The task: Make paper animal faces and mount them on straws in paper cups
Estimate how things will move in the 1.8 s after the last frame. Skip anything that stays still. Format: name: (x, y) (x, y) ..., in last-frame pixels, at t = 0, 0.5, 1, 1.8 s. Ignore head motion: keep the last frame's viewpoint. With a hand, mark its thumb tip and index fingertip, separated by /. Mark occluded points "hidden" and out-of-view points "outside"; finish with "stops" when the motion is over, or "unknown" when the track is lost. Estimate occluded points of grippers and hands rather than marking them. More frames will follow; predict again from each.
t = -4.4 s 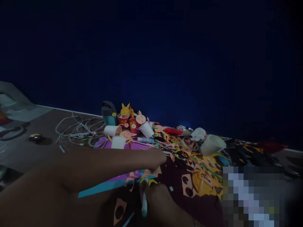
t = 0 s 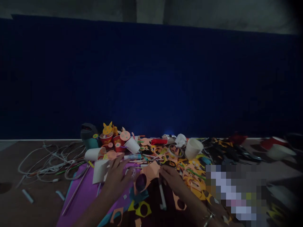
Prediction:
peach paper sheet: (148, 175) (149, 166) (138, 163) (126, 160)
left hand: (132, 168)/(132, 160) (137, 158)/(143, 152) (145, 167)/(144, 163) (136, 160)/(135, 162)
right hand: (159, 168)/(162, 177) (165, 161)/(166, 169) (154, 161)/(154, 171) (172, 171)/(164, 163)

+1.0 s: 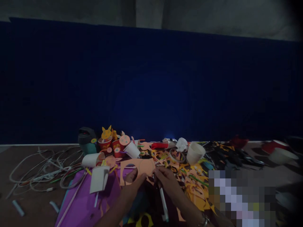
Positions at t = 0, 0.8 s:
peach paper sheet: (139, 170) (125, 166)
left hand: (146, 174)/(145, 169) (136, 167)/(135, 169)
right hand: (155, 167)/(156, 178) (174, 178)/(165, 169)

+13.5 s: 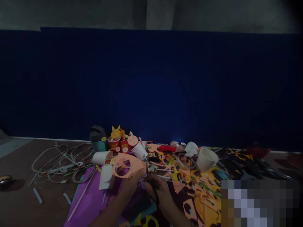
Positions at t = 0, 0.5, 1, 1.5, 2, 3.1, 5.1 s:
peach paper sheet: hidden hidden (129, 162) (147, 161) (143, 159) stops
dark scissors: (150, 178) (150, 178) (152, 176) (163, 170) (153, 176) stops
right hand: (142, 186)/(146, 187) (142, 185)/(146, 187) (145, 181)/(147, 181) (155, 172)/(156, 164) (146, 184)/(147, 180) (147, 182)/(146, 180) (145, 184)/(148, 185)

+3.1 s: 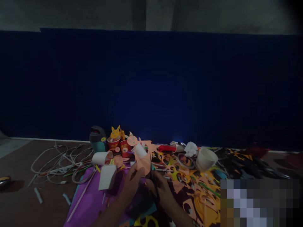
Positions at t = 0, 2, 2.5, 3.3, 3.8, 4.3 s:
right hand: (147, 182)/(146, 180) (144, 184)/(148, 185) (144, 183)/(149, 187) (145, 183)/(146, 182) (145, 183)/(149, 186) (144, 184)/(148, 187)

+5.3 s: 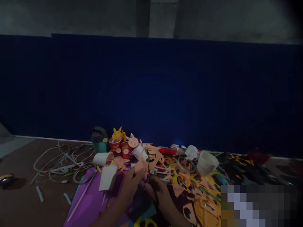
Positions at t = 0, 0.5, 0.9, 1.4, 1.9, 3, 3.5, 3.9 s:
right hand: (145, 186)/(147, 188) (145, 188)/(148, 189) (145, 188)/(148, 189) (145, 189)/(148, 189) (145, 186)/(147, 188) (146, 186)/(146, 187) (146, 185)/(144, 175) unknown

